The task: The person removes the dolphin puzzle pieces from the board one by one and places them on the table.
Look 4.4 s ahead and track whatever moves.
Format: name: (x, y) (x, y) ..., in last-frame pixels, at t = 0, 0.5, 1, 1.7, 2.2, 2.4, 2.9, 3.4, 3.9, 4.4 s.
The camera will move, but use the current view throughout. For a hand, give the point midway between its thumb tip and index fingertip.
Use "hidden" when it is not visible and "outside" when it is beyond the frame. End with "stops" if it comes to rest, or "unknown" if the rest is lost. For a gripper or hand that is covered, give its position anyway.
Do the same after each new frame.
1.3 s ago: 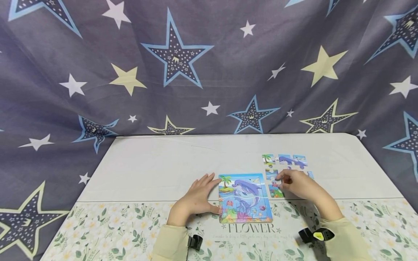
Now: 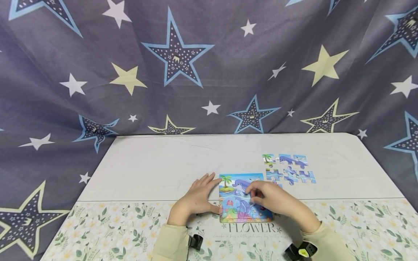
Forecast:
puzzle piece with dolphin tail and pink coral: (245, 210) (245, 210) (243, 211) (243, 210) (243, 210) (243, 210) (243, 210) (244, 209) (252, 202) (263, 197)
right hand: (243, 196) (239, 202) (239, 207) (238, 209) (238, 209) (238, 208) (237, 206) (237, 203) (244, 195) (254, 190)

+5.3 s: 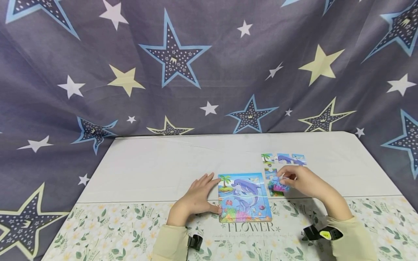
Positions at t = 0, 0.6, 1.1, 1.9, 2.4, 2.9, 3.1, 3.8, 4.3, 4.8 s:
puzzle piece with dolphin tail and pink coral: (280, 186) (290, 185) (293, 188) stops
right hand: (274, 179) (282, 179) (285, 182) (286, 183) (282, 181) (265, 186) (260, 190) (251, 204) (252, 206) (252, 202)

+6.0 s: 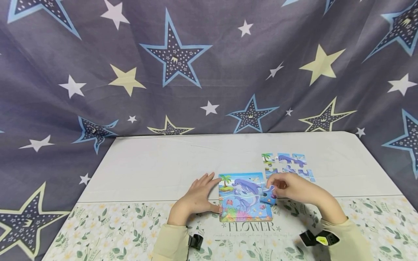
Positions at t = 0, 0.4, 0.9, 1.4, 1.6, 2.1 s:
blue puzzle piece with small red fish: (268, 196) (277, 189) (292, 184) (306, 182) (313, 182) hidden
right hand: (265, 189) (273, 183) (286, 176) (300, 172) (305, 172) unknown

